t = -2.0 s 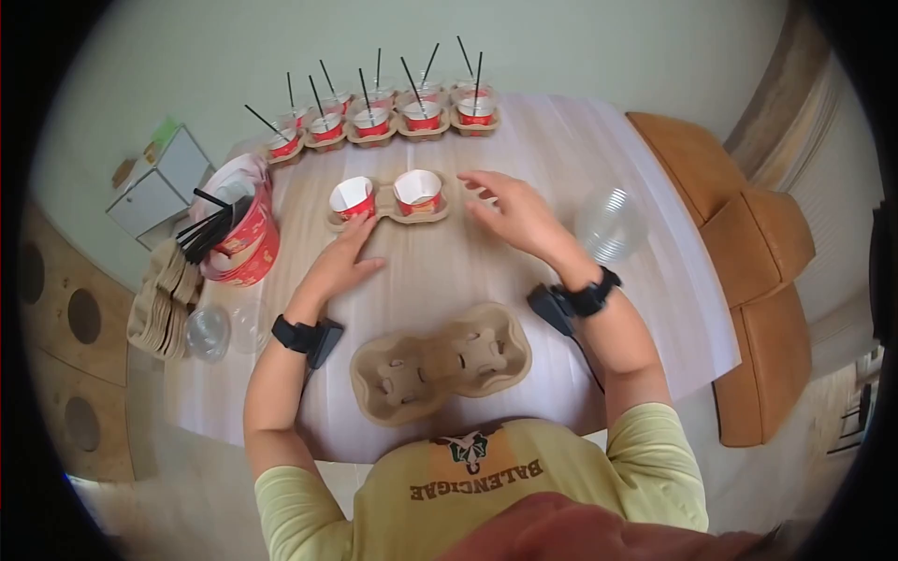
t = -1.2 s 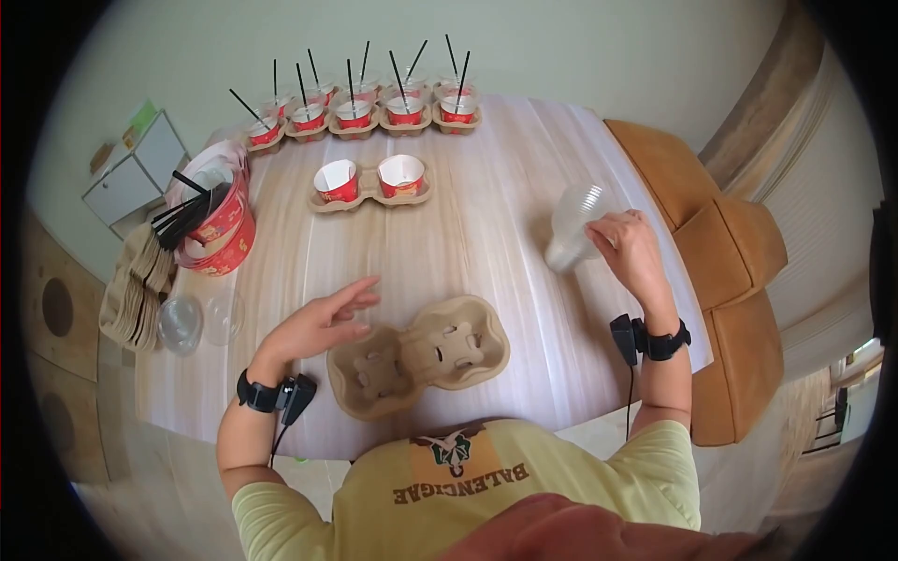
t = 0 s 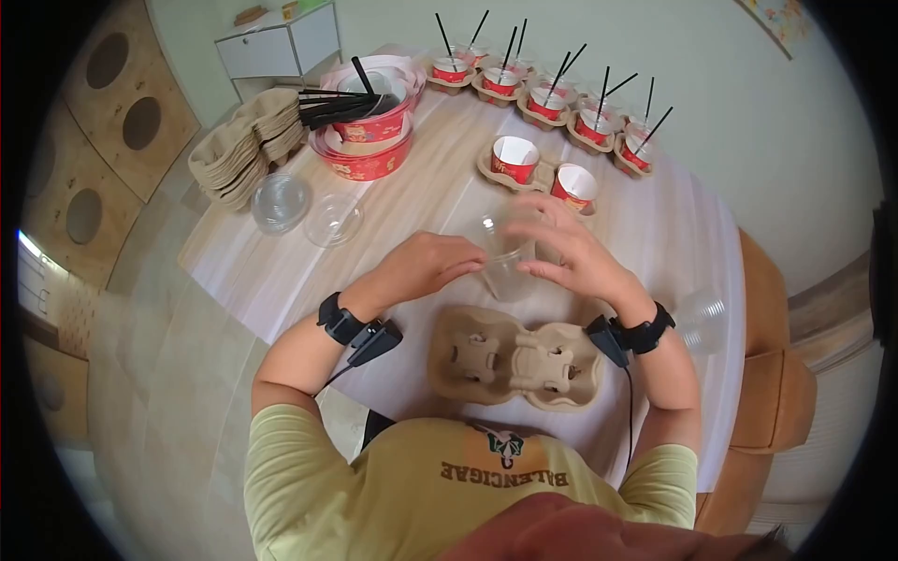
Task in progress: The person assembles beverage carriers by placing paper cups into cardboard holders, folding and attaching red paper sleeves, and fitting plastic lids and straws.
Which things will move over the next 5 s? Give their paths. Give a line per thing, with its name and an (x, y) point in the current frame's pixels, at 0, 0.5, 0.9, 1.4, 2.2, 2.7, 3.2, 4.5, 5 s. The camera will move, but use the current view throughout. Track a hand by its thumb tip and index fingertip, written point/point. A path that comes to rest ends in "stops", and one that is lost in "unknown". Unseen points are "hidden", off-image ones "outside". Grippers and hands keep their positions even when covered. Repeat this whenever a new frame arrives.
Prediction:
clear plastic cup: (505, 252) (528, 263) (522, 266) (447, 187) (455, 191) stops
clear plastic cup: (505, 261) (535, 268) (531, 272) (547, 255) (542, 257) (543, 260) (541, 256) hidden (544, 256)
clear plastic lid: (333, 220) (333, 220) (333, 220) (333, 220) (341, 224) (347, 227) (363, 204) (453, 180) hidden
left hand: (474, 274)/(483, 258) (493, 270)/(499, 268) (493, 284)/(506, 275) (433, 216)/(443, 206) (379, 200)/(377, 185) (348, 253)/(347, 244) (344, 186)/(334, 187) (447, 154)/(440, 134) (484, 234)/(503, 165)
right hand: (524, 266)/(510, 225) (551, 296)/(537, 207) (542, 304)/(541, 211) (549, 291)/(562, 204) (546, 298)/(555, 211) (545, 298)/(552, 214) (544, 298)/(550, 218) unknown

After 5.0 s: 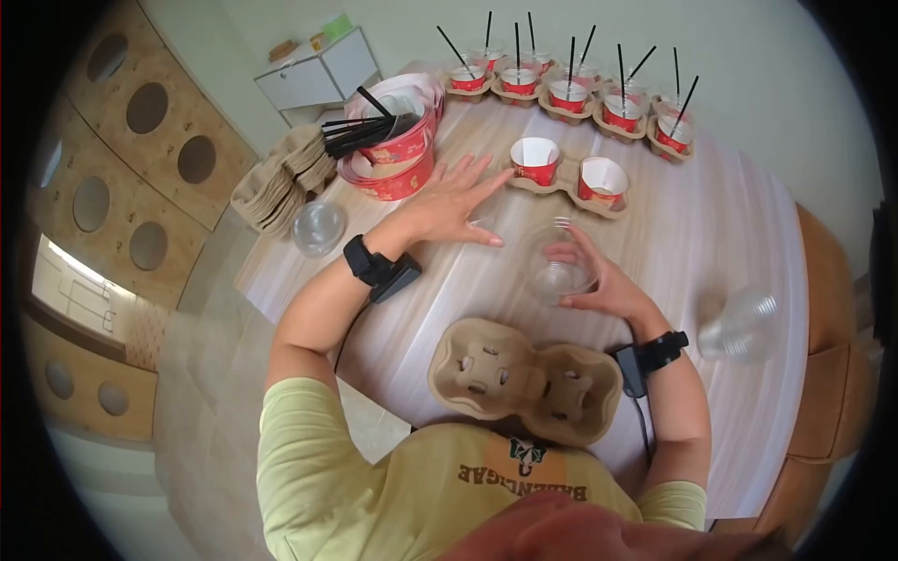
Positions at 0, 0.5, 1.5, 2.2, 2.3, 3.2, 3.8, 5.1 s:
clear plastic cup: (560, 262) (558, 265) (549, 269) (552, 270) (552, 270) (552, 270) (558, 268) (573, 280)
clear plastic lid: (317, 226) (317, 226) (332, 253) (387, 266) (386, 266) (494, 237) (554, 260) (569, 269)
right hand: (562, 307)/(561, 222) (563, 305)/(559, 223) (560, 305)/(557, 228) (561, 307)/(556, 229) (561, 308)/(556, 229) (557, 313)/(549, 235) stops

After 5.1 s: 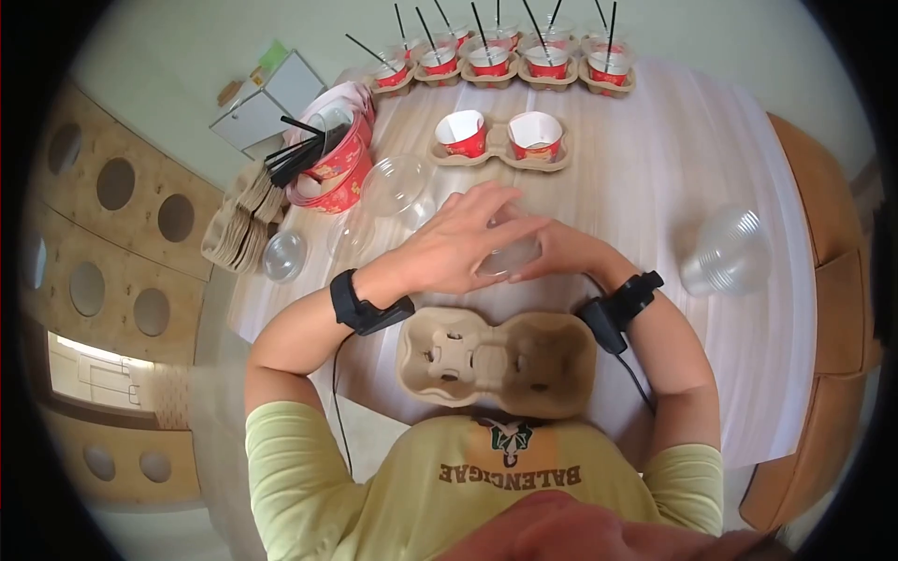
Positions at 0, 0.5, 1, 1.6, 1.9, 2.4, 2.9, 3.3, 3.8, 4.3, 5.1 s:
clear plastic cup: (401, 195) (401, 195) (401, 195) (401, 195) (401, 195) (408, 196) (479, 91) (543, 113) (545, 126) (511, 150) (511, 150)
clear plastic cup: (505, 245) (452, 110) (461, 111) (464, 125) (455, 138) stops
clear plastic lid: (396, 185) (396, 185) (396, 185) (396, 185) (396, 185) (399, 184) (474, 75) (545, 95) (545, 113) (507, 138) (507, 138)
clear plastic lid: (502, 236) (443, 95) (455, 94) (460, 113) (448, 126) stops
left hand: (499, 273)/(543, 221) (446, 118)/(463, 45) (461, 118)/(475, 63) (485, 163)/(480, 92) (470, 137)/(459, 63) (411, 221)/(431, 157) (470, 114)/(507, 48) (534, 127)/(575, 81) (559, 165)/(568, 107) (383, 165)/(380, 139) (291, 183)/(280, 179)
right hand: (517, 282)/(489, 208) (511, 271)/(489, 196) (510, 263)/(484, 214) (511, 261)/(485, 225) (510, 259)/(486, 226) (512, 262)/(488, 229) (510, 261)/(486, 229) (511, 259)/(486, 229) (520, 221)/(508, 217) (564, 172)/(556, 182) (561, 177)/(556, 195)

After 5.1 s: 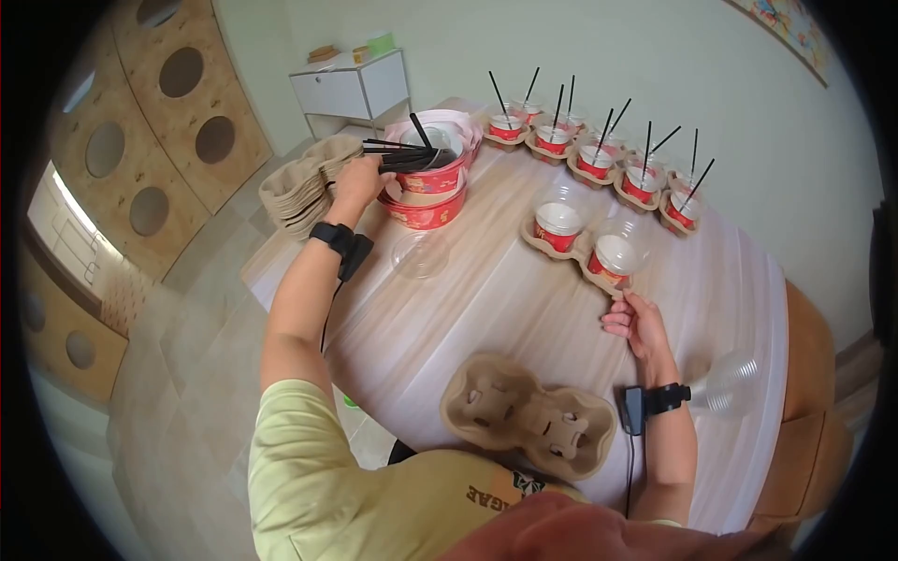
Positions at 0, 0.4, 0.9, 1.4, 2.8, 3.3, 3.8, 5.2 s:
cardboard cup carrier with two red sleeves: (582, 250) (582, 257) (582, 259) (578, 263) (574, 269) (575, 266) (577, 265) (716, 289)
clear plastic cup: (619, 250) (619, 250) (619, 250) (619, 250) (619, 250) (619, 250) (619, 250) (721, 292)
clear plastic cup: (560, 216) (560, 216) (560, 216) (560, 216) (560, 216) (560, 216) hidden (727, 258)
clear plastic lid: (623, 240) (623, 240) (623, 240) (623, 240) (623, 240) (623, 240) (623, 240) (727, 286)
clear plastic lid: (563, 203) (563, 203) (563, 203) (563, 203) (563, 203) (563, 203) hidden (732, 252)
black straw: hidden (401, 149) (393, 133) (542, 167) (570, 207) (570, 207) (570, 207) (745, 238)
black straw: hidden (404, 143) (388, 127) (540, 138) (603, 156) (641, 220) (620, 244) (738, 271)
left hand: (388, 179)/(379, 168) (387, 155)/(385, 156) (344, 117)/(349, 117) (510, 119)/(518, 108) (584, 128)/(583, 123) (645, 189)/(642, 185) (609, 229)/(611, 197) (455, 319)/(463, 314)
right hand: (627, 288)/(617, 300) (627, 297)/(616, 309) (629, 298)/(618, 307) (627, 303)/(618, 311) (625, 302)/(615, 311) (620, 302)/(609, 313) (625, 298)/(613, 307) (701, 297)/(697, 293)

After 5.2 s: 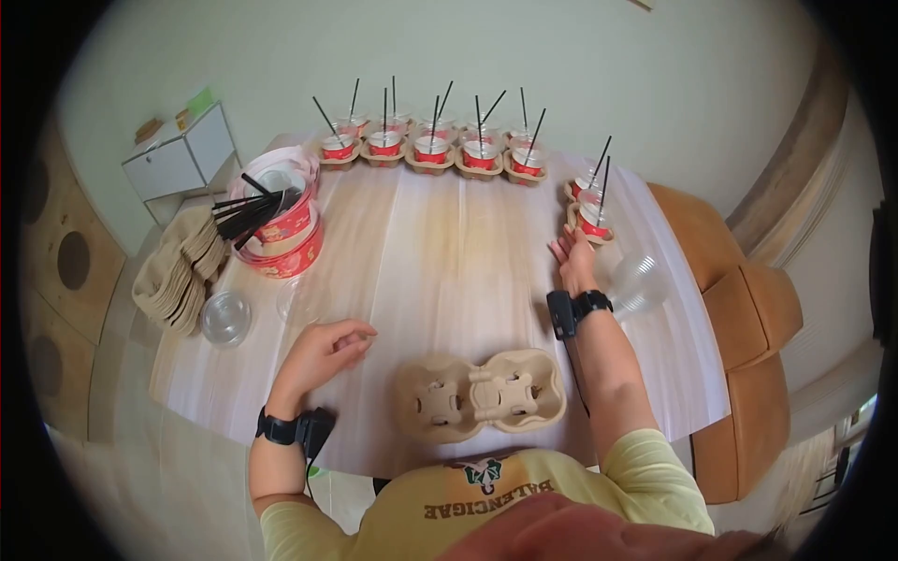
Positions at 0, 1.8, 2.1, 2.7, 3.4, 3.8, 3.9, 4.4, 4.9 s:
cardboard cup carrier with two red sleeves: (588, 215) (570, 175) stops
clear plastic cup: (595, 215) (572, 167) stops
clear plastic cup: (588, 185) (563, 149) stops
clear plastic lid: (598, 208) hidden (574, 161) stops
clear plastic lid: (591, 178) hidden (564, 144) stops
black straw: (600, 161) hidden (573, 122) stops
black straw: (603, 191) hidden (578, 142) stops
empty cardboard cup carrier: (478, 394) (478, 394) (478, 394) (481, 394) (493, 395) (495, 386) (496, 382) (488, 295) (477, 287)
left hand: (365, 345)/(370, 337) (349, 340)/(352, 331) (350, 340)/(353, 335) (419, 377)/(406, 366) (422, 373)/(412, 354) (423, 369)/(417, 351) (422, 367)/(418, 348) (413, 269)/(410, 263) (304, 288)/(298, 281)
right hand: (577, 227)/(571, 226) (515, 224)/(512, 222) (538, 271)/(523, 261) (546, 358)/(549, 346) (555, 358)/(567, 351) (556, 359)/(570, 350) (559, 355)/(573, 346) (547, 267)/(551, 263) (542, 265)/(534, 262)

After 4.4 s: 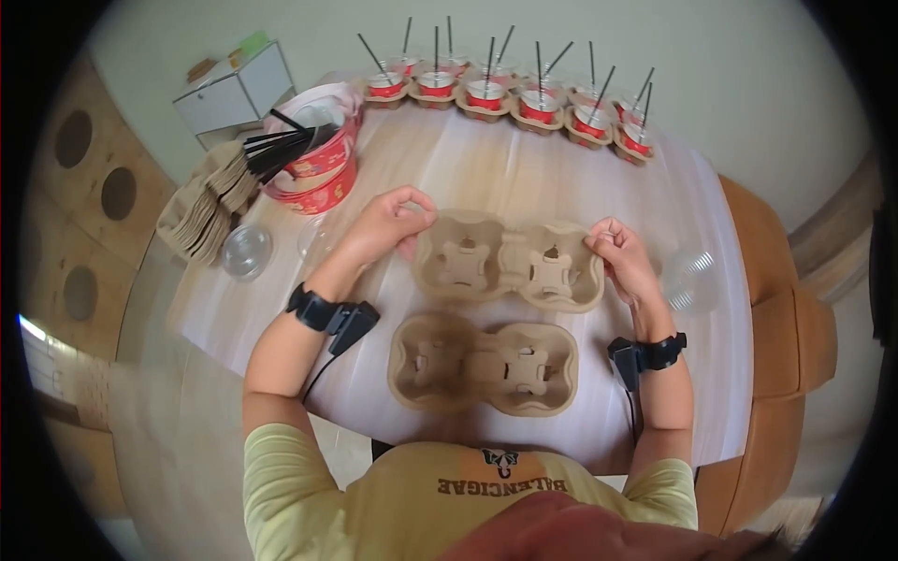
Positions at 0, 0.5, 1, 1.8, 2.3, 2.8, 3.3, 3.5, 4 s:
empty cardboard cup carrier: (509, 261) (506, 249) (501, 247) (478, 251) (466, 252) (460, 253) (444, 274) stops
red and white paper sleeve: hidden hidden hidden (312, 191) (311, 193) (303, 200) (305, 167) (387, 178) (503, 221)
left hand: (434, 219)/(433, 212) (322, 226)/(317, 219) (336, 263)/(333, 244) (300, 217)/(296, 204) (305, 231)/(294, 197) (315, 233)/(308, 214) (310, 208)/(310, 194) (411, 260)/(428, 232) (448, 223)/(393, 123)
right hand: (586, 241)/(592, 237) (584, 236)/(577, 232) (581, 237)/(571, 234) (565, 287)/(564, 261) (559, 285)/(557, 266) (559, 293)/(557, 269) (567, 281)/(566, 247) (546, 265)/(529, 211) (589, 274)/(569, 256)

